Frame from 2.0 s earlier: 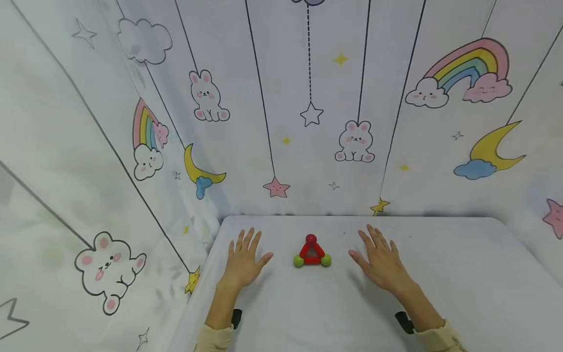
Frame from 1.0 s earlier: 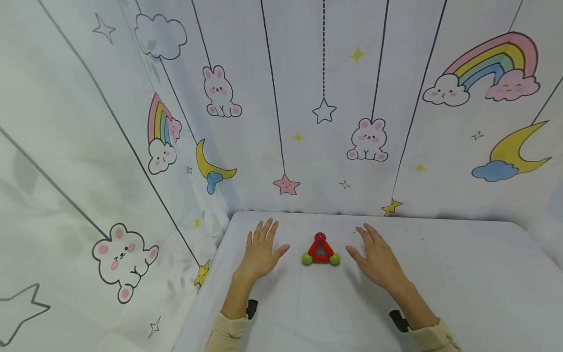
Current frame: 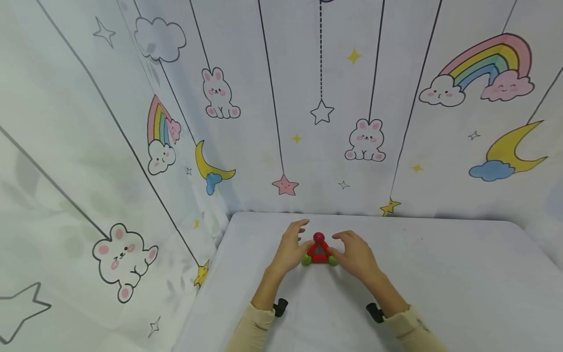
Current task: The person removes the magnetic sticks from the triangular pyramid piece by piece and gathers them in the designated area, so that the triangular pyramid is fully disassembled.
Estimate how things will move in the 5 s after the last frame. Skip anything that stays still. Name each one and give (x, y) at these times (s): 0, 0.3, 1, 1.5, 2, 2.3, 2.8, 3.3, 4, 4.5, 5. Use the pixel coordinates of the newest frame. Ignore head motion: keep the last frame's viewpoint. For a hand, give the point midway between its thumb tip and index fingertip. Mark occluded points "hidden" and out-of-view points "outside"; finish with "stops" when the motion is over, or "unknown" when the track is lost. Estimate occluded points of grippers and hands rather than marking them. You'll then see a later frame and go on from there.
red magnetic ball: (318, 238) (318, 238) (319, 237) (314, 233) (306, 230) (300, 231) (295, 234) (294, 239) (296, 247) stops
green magnetic ball: (306, 260) (306, 260) (306, 260) (306, 260) (306, 260) (306, 260) (313, 259) (314, 260) (320, 262) stops
left hand: (313, 231) (318, 233) (324, 238) (318, 233) (310, 230) (305, 229) (297, 231) (295, 237) (299, 243) stops
right hand: (333, 245) (329, 246) (325, 244) (329, 242) (337, 240) (346, 238) (354, 242) (361, 249) (364, 250) (349, 240) (322, 242)

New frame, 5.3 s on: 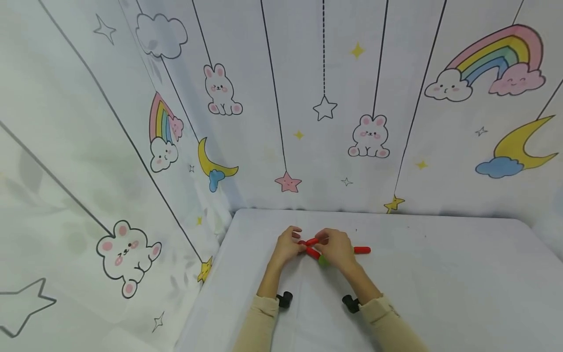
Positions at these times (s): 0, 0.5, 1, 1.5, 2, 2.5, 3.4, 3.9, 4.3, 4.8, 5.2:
red magnetic ball: (302, 244) (302, 245) (303, 246) (303, 246) (303, 245) (304, 245) (303, 243) (302, 243) (295, 237) (282, 231) (278, 224)
left hand: (305, 240) (306, 240) (307, 241) (307, 240) (307, 239) (305, 239) (304, 239) (302, 238) (294, 231) (281, 226) (277, 221)

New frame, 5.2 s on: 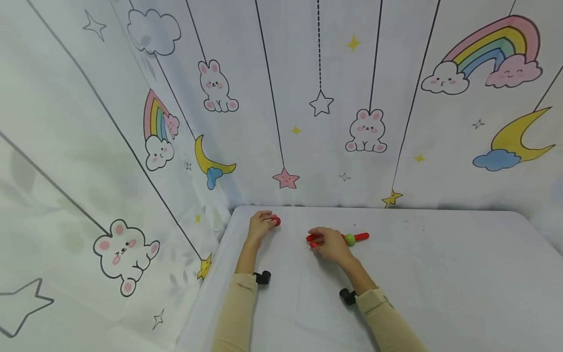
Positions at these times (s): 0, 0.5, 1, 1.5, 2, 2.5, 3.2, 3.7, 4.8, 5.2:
left hand: (275, 217) (272, 217) (272, 219) (270, 217) (272, 216) (292, 225) (314, 239) (316, 242) (313, 243) (304, 239)
right hand: (313, 242) (314, 243) (313, 243) (320, 239) (333, 241) (330, 246) stops

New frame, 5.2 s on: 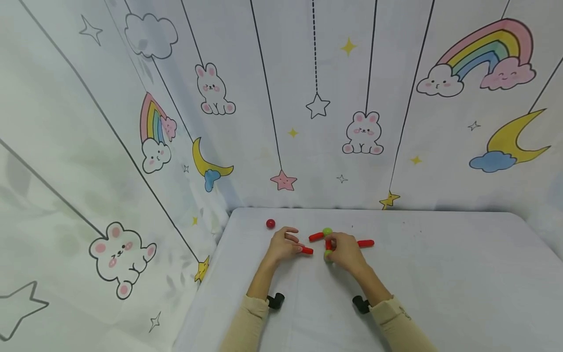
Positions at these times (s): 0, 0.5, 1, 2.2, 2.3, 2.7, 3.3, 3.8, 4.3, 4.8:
red magnetic stick: (305, 250) (293, 241) (279, 238) (262, 238) stops
left hand: (302, 241) (288, 233) (273, 231) (256, 231) (256, 231) (251, 228) (262, 232) (284, 237) (298, 238) (305, 236)
right hand: (328, 249) (329, 249) (328, 250) (328, 250) (328, 250) (328, 251) (330, 240) (333, 228) (329, 228) (329, 228)

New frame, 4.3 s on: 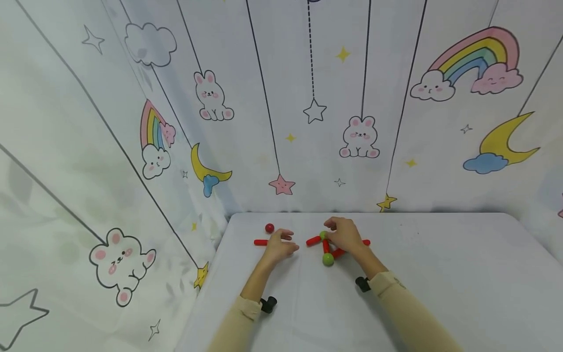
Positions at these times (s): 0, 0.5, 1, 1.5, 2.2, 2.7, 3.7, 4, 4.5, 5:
red magnetic stick: (313, 241) (313, 241) (314, 241) (313, 240) (312, 240) (298, 239) (266, 240) (261, 242) (259, 247) (261, 247)
left hand: (297, 241) (304, 239) (309, 239) (308, 238) (306, 237) (291, 234) (256, 237) (250, 237) (250, 240) (251, 242)

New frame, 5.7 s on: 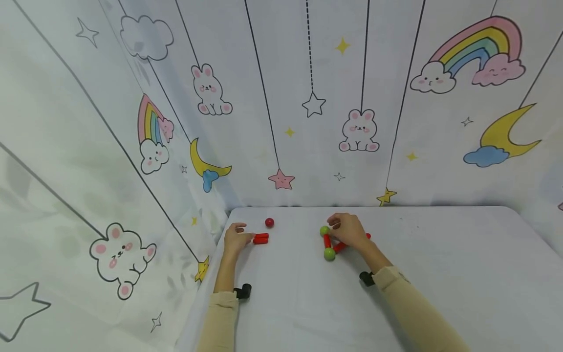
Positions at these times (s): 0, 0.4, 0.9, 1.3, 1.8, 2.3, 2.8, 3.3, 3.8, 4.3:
green magnetic ball: (329, 254) (329, 254) (329, 254) (325, 254) (321, 252) (319, 250) (318, 250) (318, 250) (308, 238) (297, 231)
left hand: (251, 231) (264, 227) (289, 231) (305, 237) (316, 240) (321, 244) (321, 243) (320, 242) (309, 233) (296, 226)
right hand: (331, 228) (332, 234) (334, 245) (331, 246) stops

